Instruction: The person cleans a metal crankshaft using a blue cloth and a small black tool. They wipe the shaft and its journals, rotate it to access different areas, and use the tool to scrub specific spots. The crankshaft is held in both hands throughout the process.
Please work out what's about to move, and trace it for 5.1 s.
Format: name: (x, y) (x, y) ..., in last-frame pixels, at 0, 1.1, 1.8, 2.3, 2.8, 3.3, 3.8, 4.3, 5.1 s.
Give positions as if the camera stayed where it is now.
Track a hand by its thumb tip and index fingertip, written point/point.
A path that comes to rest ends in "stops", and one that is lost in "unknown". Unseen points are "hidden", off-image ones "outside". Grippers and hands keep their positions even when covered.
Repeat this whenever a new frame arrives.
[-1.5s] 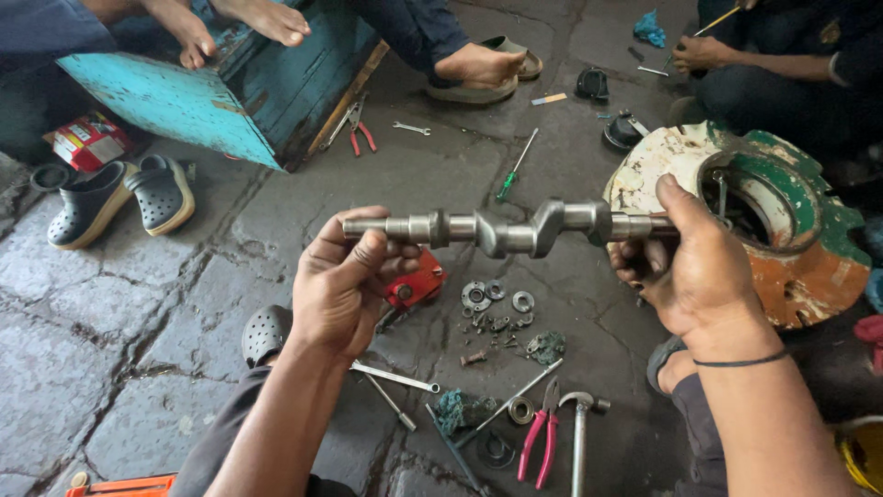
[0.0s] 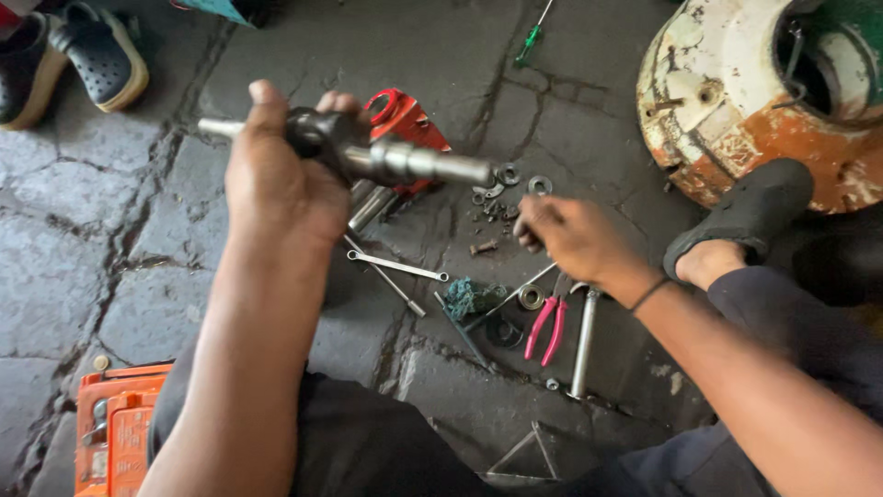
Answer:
steel crankshaft: (338, 146) (342, 145) (434, 160) (443, 162) (444, 165) (446, 169) (449, 172) (449, 184) (457, 164)
small black abrasive pad: hidden (491, 183) (547, 155) (579, 113) (595, 111) (612, 42) (622, 56) (601, 81) (672, 27)
left hand: (250, 84)/(297, 99) (274, 50)/(362, 105) (411, 67)/(465, 146) (429, 71)/(475, 152) (433, 75)/(477, 161) (434, 80)/(473, 154) (461, 106)/(474, 182) (504, 147)/(464, 196) (492, 133)/(464, 199)
right hand: (526, 204)/(520, 237) (487, 214)/(479, 190) (538, 143)/outside (570, 108)/outside (589, 85)/outside (600, 71)/outside (623, 68)/(621, 55) (581, 71)/(596, 45) (641, 29)/(657, 8)

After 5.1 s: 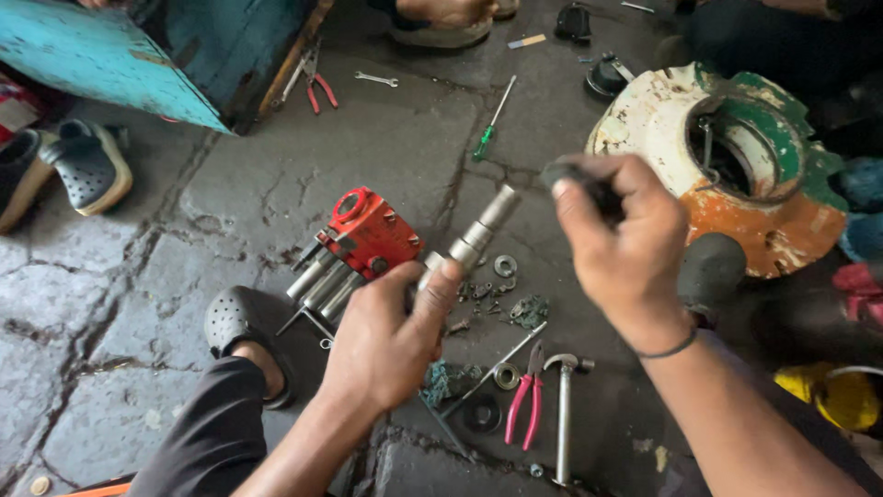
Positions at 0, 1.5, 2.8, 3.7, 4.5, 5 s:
steel crankshaft: (428, 287) (434, 304) (481, 310) (412, 314) (426, 308) (410, 309)
small black abrasive pad: (582, 191) (529, 237) (582, 220) (519, 239) (554, 206) (505, 253)
left hand: (453, 266)/(436, 313) (444, 256)/(461, 311) (520, 288)/(509, 324) (464, 293)/(436, 318) (464, 300)/(435, 322) (466, 291)/(428, 315)
right hand: (560, 191)/(570, 178) (505, 211)/(514, 191) (550, 225)/(562, 208) (498, 243)/(507, 216) (541, 211)/(543, 203) (492, 233)/(507, 213)

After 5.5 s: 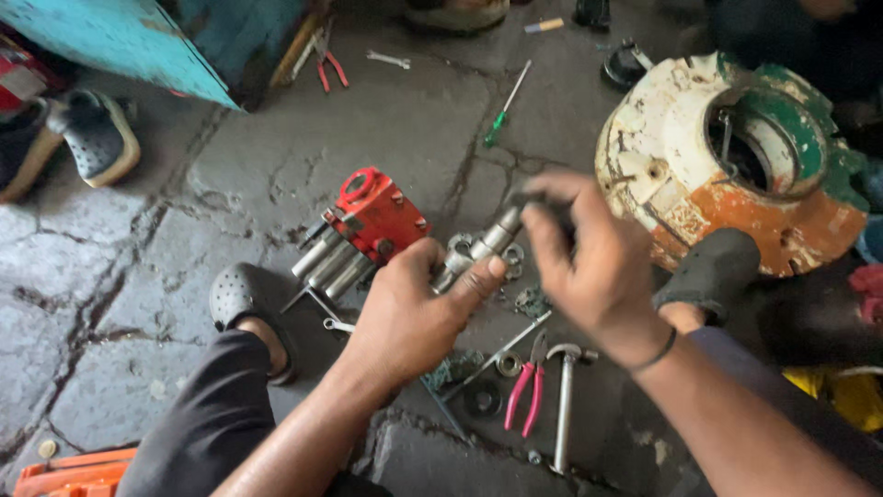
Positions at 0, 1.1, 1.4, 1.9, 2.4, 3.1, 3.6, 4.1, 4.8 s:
small black abrasive pad: (546, 217) (524, 231) (528, 218) (543, 204) (550, 194) (551, 199) (554, 189) (543, 203) (540, 213)
left hand: (501, 266)/(451, 291) (493, 252)/(469, 288) (500, 259)/(458, 288) (502, 269)/(447, 285) (499, 266)/(450, 286) (498, 271)/(459, 292) (497, 280)/(479, 287) (501, 283)/(481, 287) (504, 284)/(483, 286)
right hand: (530, 207)/(539, 182) (520, 205)/(516, 172) (521, 194)/(517, 160) (534, 201)/(530, 172) (530, 204)/(525, 174) (536, 206)/(531, 177) (528, 201)/(523, 173) (526, 203)/(523, 173) (527, 207)/(523, 180)

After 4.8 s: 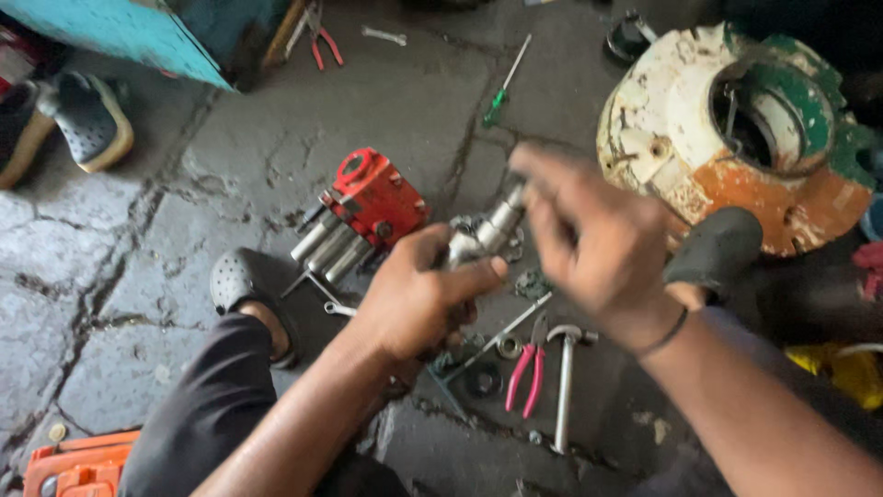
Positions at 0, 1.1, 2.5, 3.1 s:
steel crankshaft: (447, 273) (449, 268) (463, 290) (455, 290)
small black abrasive pad: (541, 196) (635, 140) (596, 207) (584, 195)
left hand: (504, 269)/(483, 272) (502, 284)/(476, 274) (484, 267)/(486, 280) (509, 270)/(488, 289)
right hand: (528, 190)/(523, 161) (598, 152)/(605, 105) (579, 212)/(595, 143) (564, 194)/(583, 169)

